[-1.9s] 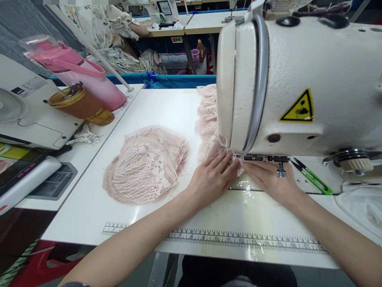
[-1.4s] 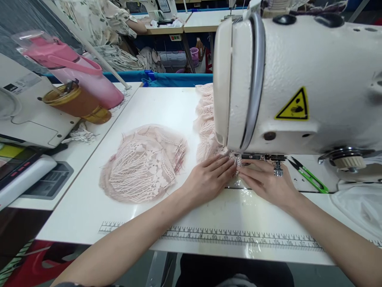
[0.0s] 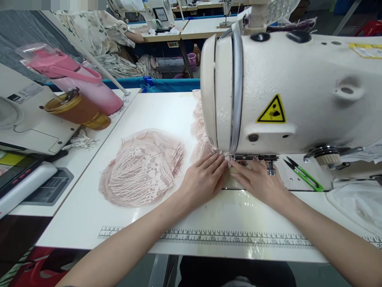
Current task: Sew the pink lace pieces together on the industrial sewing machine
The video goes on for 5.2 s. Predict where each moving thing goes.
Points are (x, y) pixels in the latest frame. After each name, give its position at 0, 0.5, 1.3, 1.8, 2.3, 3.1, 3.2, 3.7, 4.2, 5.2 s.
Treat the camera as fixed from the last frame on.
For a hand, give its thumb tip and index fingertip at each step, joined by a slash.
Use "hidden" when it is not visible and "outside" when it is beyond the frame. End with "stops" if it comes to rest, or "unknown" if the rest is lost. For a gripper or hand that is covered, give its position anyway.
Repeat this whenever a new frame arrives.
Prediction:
pink lace piece: (210, 154) (209, 154) (213, 144) (212, 148) (212, 148) (212, 148) (212, 148) (212, 148) (212, 148) hidden
pink lace piece: (141, 169) (141, 169) (141, 169) (141, 172) (145, 174) (195, 202) (215, 203) (221, 205) (220, 191) (213, 181)
left hand: (224, 174)/(230, 163) (227, 174)/(230, 161) (227, 154)/(224, 156) (160, 179)/(163, 181) (171, 193)/(177, 192) (216, 212)/(218, 189) (239, 219)/(243, 197) (229, 188)/(234, 175) (231, 183)/(240, 169) (228, 173)/(236, 162)
right hand: (236, 173)/(232, 162) (237, 172)/(233, 161) (243, 170)/(242, 164) (249, 170)/(242, 169) (247, 168)/(244, 167) (244, 169)/(238, 162) (248, 168)/(236, 160) (249, 174)/(238, 179) (253, 171)/(240, 170) (249, 169)/(235, 166)

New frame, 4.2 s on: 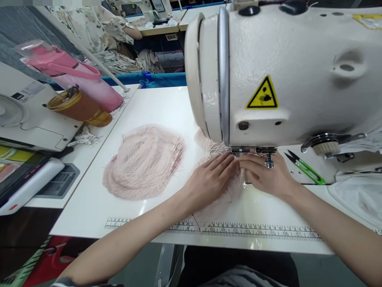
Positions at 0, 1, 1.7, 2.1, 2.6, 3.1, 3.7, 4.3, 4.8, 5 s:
pink lace piece: (218, 185) (212, 175) (213, 172) (212, 169) (218, 164) (215, 163) (213, 162) stops
left hand: (230, 177)/(238, 163) (227, 167)/(235, 156) (227, 167)/(232, 159) (206, 207)/(210, 200) (218, 171)/(225, 170) (227, 168)/(226, 173) (223, 171)/(233, 162) (220, 169)/(231, 162) (215, 165)/(230, 160) (214, 165)/(230, 158)
right hand: (252, 164)/(239, 164) (248, 163)/(234, 160) (250, 162)/(236, 158) (247, 168)/(238, 170) (243, 171)/(241, 176) (241, 169)/(239, 177) (242, 172)/(230, 175) (236, 173)/(228, 177) (234, 173)/(226, 177) (233, 172)/(226, 175)

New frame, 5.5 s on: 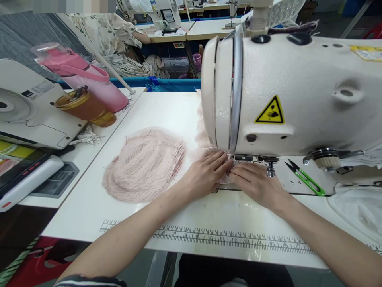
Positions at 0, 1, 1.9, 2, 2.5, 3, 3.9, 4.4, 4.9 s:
left hand: (221, 174)/(230, 164) (226, 178)/(232, 164) (221, 174)/(231, 168) (222, 175)/(230, 167) (221, 173)/(225, 171) (217, 171)/(220, 171) (222, 174)/(223, 175) (223, 173)/(233, 164) (220, 173)/(233, 164)
right hand: (237, 176)/(229, 179) (246, 167)/(236, 168) (239, 171)/(230, 175) (237, 172)/(229, 175) (234, 173)/(230, 175) (233, 175)/(230, 177) (235, 174)/(231, 169) (234, 174)/(230, 179) unknown

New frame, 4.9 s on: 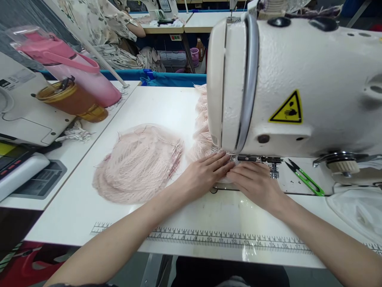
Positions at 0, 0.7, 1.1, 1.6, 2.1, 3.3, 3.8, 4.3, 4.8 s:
pink lace piece: (212, 160) (212, 161) (211, 162) (212, 161) (212, 161) (213, 161) (215, 166) stops
left hand: (220, 172)/(233, 163) (217, 170)/(231, 163) (223, 173)/(231, 163) (224, 174)/(230, 162) (228, 177)/(230, 163) (222, 173)/(228, 168) (227, 183)/(218, 183) (228, 187)/(217, 189) (228, 190)/(236, 167)

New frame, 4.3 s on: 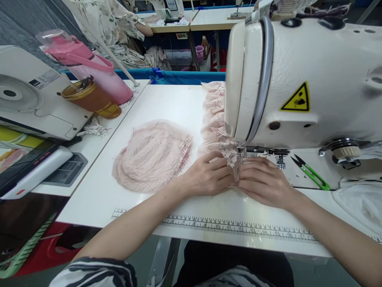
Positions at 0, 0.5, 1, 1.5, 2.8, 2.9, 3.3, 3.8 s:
pink lace piece: (222, 160) (222, 162) (221, 162) (221, 162) (221, 158) (221, 159) (221, 158) (220, 153)
left hand: (235, 178)/(225, 180) (234, 182)/(242, 160) (231, 181)/(240, 160) (230, 181)/(239, 160) (236, 179)/(243, 159) (236, 178)/(243, 158) (237, 172)/(242, 161) (233, 169)/(233, 167)
right hand: (242, 184)/(240, 187) (242, 181)/(238, 185) (240, 181)/(237, 185) (239, 181)/(237, 186) (252, 164)/(252, 172) (252, 163)/(252, 171) (253, 164)/(250, 171) (244, 169)/(235, 172)

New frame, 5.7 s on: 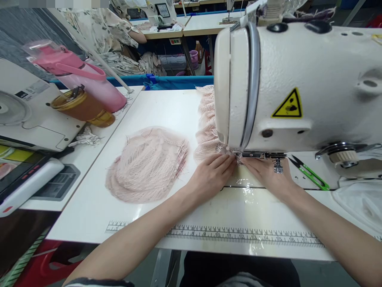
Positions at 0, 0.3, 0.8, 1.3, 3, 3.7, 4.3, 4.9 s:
pink lace piece: (147, 165) (147, 165) (147, 165) (147, 165) (151, 166) (151, 168) (74, 166) (233, 223)
left hand: (227, 170)/(237, 162) (230, 168)/(234, 158) (228, 169)/(235, 160) (229, 169)/(233, 157) (166, 170)/(168, 173) (159, 172)/(162, 178) (55, 135)/(71, 146) (244, 199)/(245, 183)

